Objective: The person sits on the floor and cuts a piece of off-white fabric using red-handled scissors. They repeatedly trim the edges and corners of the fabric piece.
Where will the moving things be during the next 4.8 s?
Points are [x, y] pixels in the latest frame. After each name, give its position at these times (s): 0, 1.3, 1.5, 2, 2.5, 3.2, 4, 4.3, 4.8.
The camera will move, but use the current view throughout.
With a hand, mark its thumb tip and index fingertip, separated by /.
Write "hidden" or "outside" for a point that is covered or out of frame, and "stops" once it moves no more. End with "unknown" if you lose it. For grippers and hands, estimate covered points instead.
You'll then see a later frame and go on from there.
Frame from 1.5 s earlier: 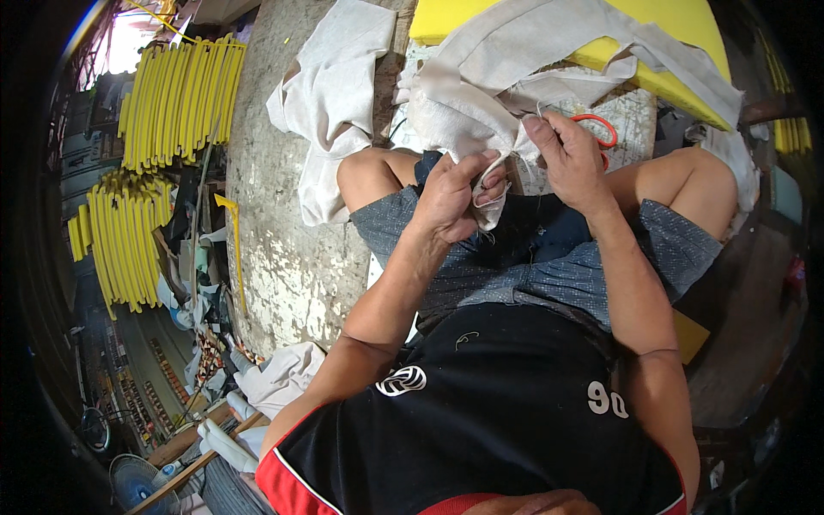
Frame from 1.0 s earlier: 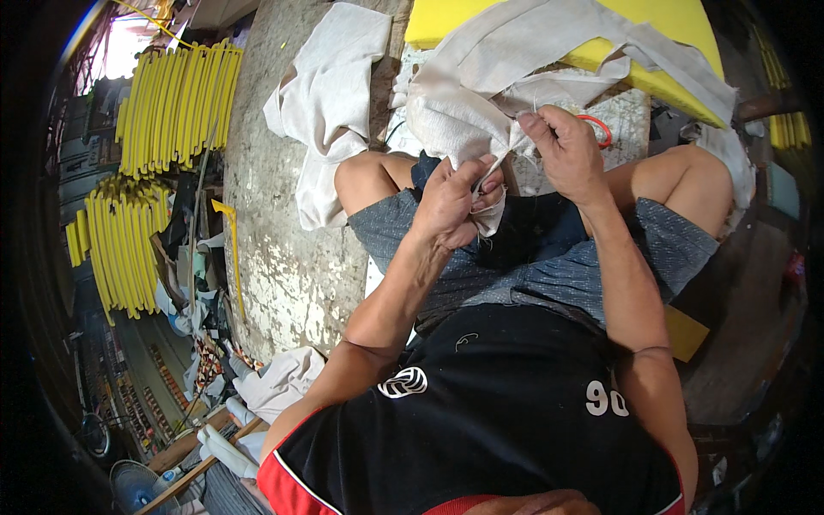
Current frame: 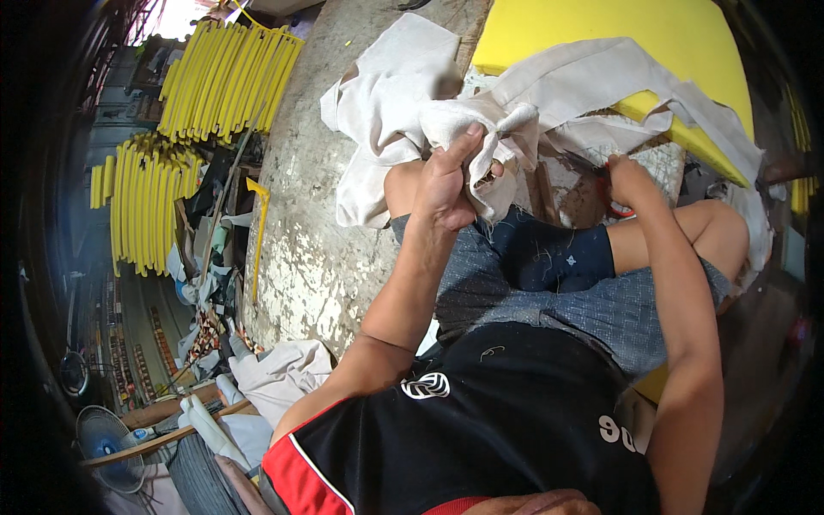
red-handled scissors: [592, 169] [543, 193] [544, 193] [546, 192] [548, 192] [596, 146] [610, 149] [546, 200] [547, 201]
long off-white fabric piece: [502, 116] [488, 100] [489, 100] [490, 100] [487, 102] [531, 135] [505, 122] [483, 108] [484, 109]
left hand: [477, 127]/[488, 126] [465, 115]/[477, 107] [476, 116]/[482, 106] [481, 123]/[486, 108] [485, 129]/[489, 117] [546, 179]/[550, 178] [494, 146]/[504, 153] [469, 132]/[477, 139] [482, 137]/[481, 125]
right hand: [621, 181]/[618, 167] [553, 207]/[541, 222] [554, 207]/[544, 222] [552, 207]/[546, 221] [549, 221]/[553, 210] [574, 173]/[583, 153] [591, 172]/[591, 155] [547, 223]/[551, 231] [550, 219]/[549, 234]

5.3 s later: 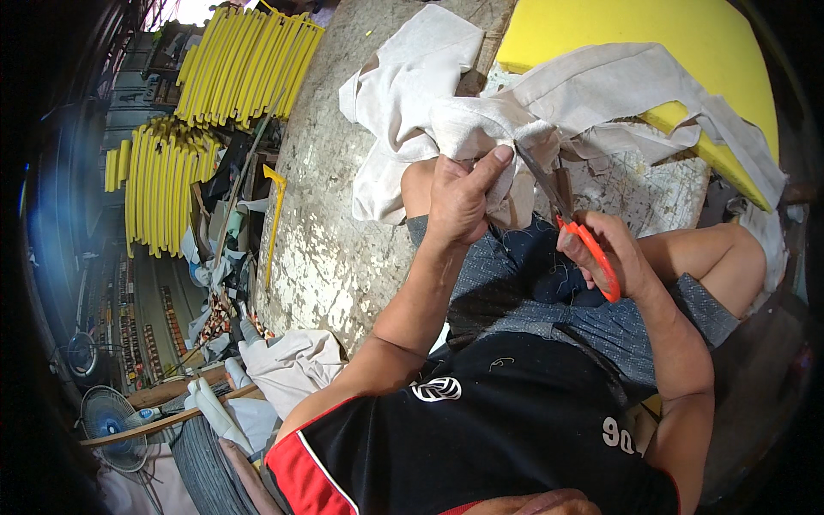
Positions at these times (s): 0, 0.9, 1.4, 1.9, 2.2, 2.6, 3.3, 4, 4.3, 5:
red-handled scissors: [568, 219] [616, 169] [645, 168] [642, 146] [627, 153] [571, 222] [570, 222] [572, 220] [615, 177] [646, 170]
long off-white fabric piece: [509, 116] [528, 130] [555, 148] [535, 138] [517, 123] [515, 119] [515, 120] [515, 122] [532, 135] [560, 149]
left hand: [507, 147]/[500, 124] [527, 171]/[528, 149] [547, 202]/[555, 188] [501, 165]/[525, 181] [488, 141]/[521, 159] [503, 151]/[518, 147] [507, 158]/[518, 152] [513, 164]/[522, 154] [533, 176]/[548, 179] [544, 212]/[553, 194]
right hand: [559, 239]/[579, 251] [584, 192]/[599, 172] [615, 186]/[625, 173] [626, 165]/[635, 157] [613, 170]/[619, 170] [566, 247]/[565, 246] [564, 238]/[566, 251] [559, 237]/[569, 242] [592, 183]/[599, 171] [611, 180]/[617, 185]

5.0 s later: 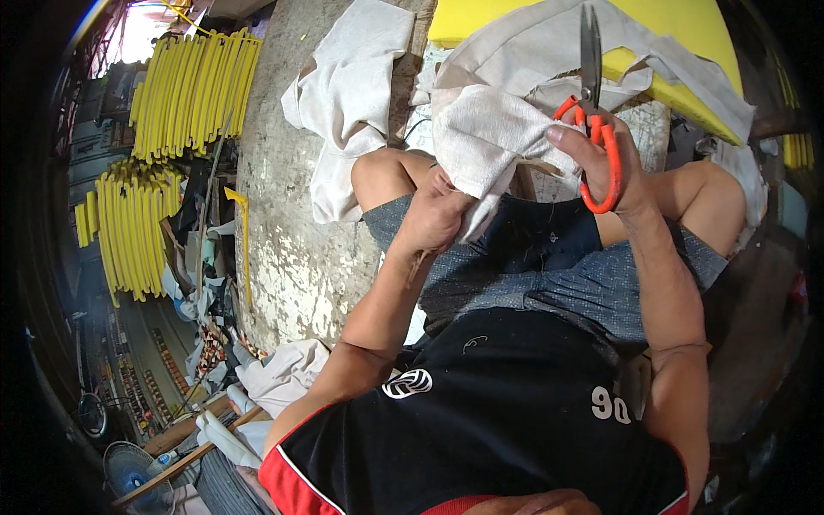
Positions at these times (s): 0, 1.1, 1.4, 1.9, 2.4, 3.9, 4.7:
red-handled scissors: [592, 118] [520, 193] [521, 193] [521, 185] [560, 136] [517, 192] [519, 190]
long off-white fabric piece: [494, 113] [442, 91] [445, 92] [446, 92] [485, 111] [447, 91] [448, 92]
left hand: [489, 182]/[497, 160] [417, 121]/[431, 104] [420, 123]/[439, 120] [421, 117]/[436, 106] [477, 146]/[492, 133] [418, 123]/[436, 106] [424, 127]/[442, 116]
right hand: [555, 135]/[564, 139] [510, 216]/[528, 225] [511, 210]/[526, 227] [517, 205]/[527, 213] [531, 154]/[539, 146] [508, 209]/[520, 222] [507, 212]/[523, 213]

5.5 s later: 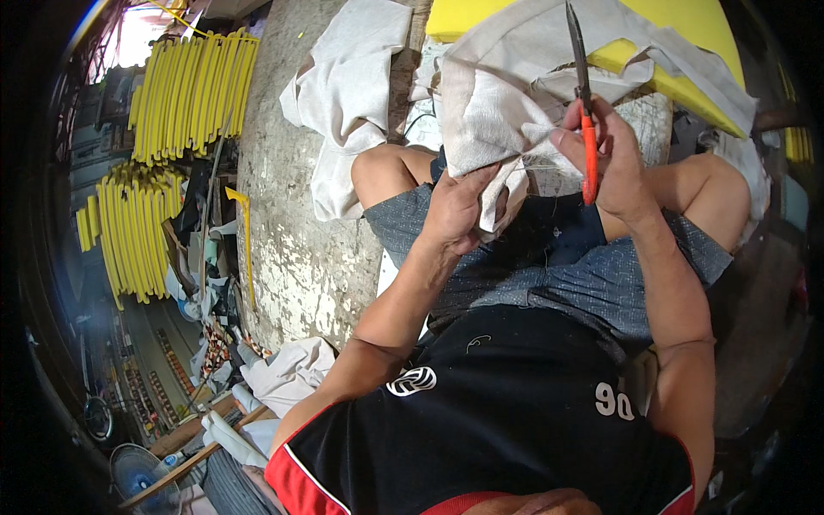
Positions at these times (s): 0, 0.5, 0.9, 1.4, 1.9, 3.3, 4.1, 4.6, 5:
red-handled scissors: [586, 113] [596, 108] [524, 179] [520, 184] [520, 183] [573, 122] [591, 104] [522, 183] [519, 187]
long off-white fabric piece: [494, 106] [463, 95] [446, 78] [444, 82] [445, 81] [504, 106] [497, 95] [444, 77] [446, 79]
left hand: [493, 161]/[505, 152] [445, 131]/[471, 123] [409, 107]/[438, 92] [415, 120]/[435, 102] [414, 115]/[432, 98] [522, 169]/[524, 162] [487, 133]/[509, 133] [412, 109]/[437, 90] [416, 111]/[444, 91]
right hand: [556, 134]/[567, 125] [566, 125]/[570, 105] [524, 191]/[529, 222] [513, 193]/[527, 225] [514, 200]/[529, 224] [544, 139]/[548, 128] [556, 116]/[566, 107] [516, 201]/[522, 213] [509, 205]/[525, 221]

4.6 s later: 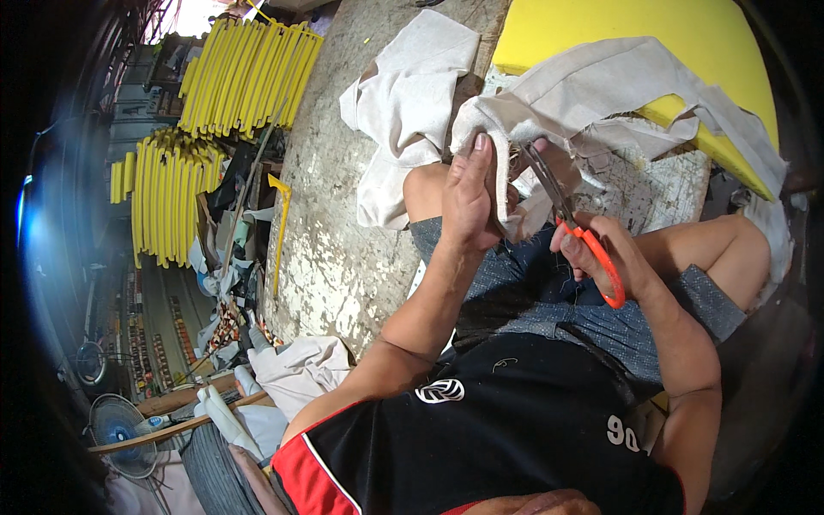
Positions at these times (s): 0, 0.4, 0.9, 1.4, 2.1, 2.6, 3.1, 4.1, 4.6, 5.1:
red-handled scissors: [570, 223] [567, 225] [569, 224] [568, 222] [590, 197] [652, 169] [631, 176] [574, 221] stops
long off-white fabric piece: [515, 112] [517, 114] [518, 116] [516, 117] [528, 125] [571, 142] [546, 134] [526, 121] stops
left hand: [483, 137]/[506, 123] [486, 140]/[513, 125] [489, 140]/[516, 130] [495, 142]/[526, 134] [507, 153]/[539, 166] [565, 187]/[576, 201] [523, 155]/[548, 149] [493, 139]/[531, 131] [500, 142]/[528, 126] [498, 153]/[521, 151]
right hand: [564, 239]/[565, 250] [556, 241]/[566, 258] [561, 237]/[565, 254] [565, 240]/[567, 255] [578, 212]/[580, 207] [620, 170]/[620, 176] [604, 189]/[609, 185] [566, 233]/[570, 257] [562, 234]/[572, 257] [566, 234]/[577, 251]

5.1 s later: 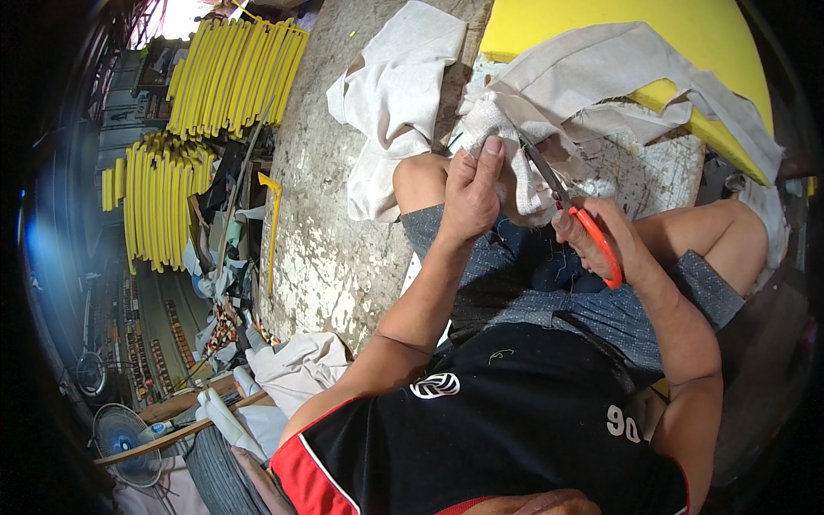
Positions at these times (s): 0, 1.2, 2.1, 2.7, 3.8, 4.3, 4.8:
red-handled scissors: [569, 206] [610, 170] [592, 202] [563, 213] [565, 212] [571, 203] [629, 163]
long off-white fabric piece: [512, 111] [541, 136] [519, 104] [513, 105] [513, 104] [510, 107] [558, 134]
left hand: [487, 141]/[510, 138] [546, 196]/[550, 183] [482, 131]/[510, 113] [473, 135]/[498, 117] [488, 146]/[507, 152] [467, 129]/[490, 117] [560, 188]/[569, 183]
right hand: [559, 222]/[571, 238] [580, 181]/[587, 174] [587, 212]/[571, 206] [554, 227]/[556, 245] [550, 221]/[566, 250] [561, 213]/[567, 230] [594, 168]/[589, 162]

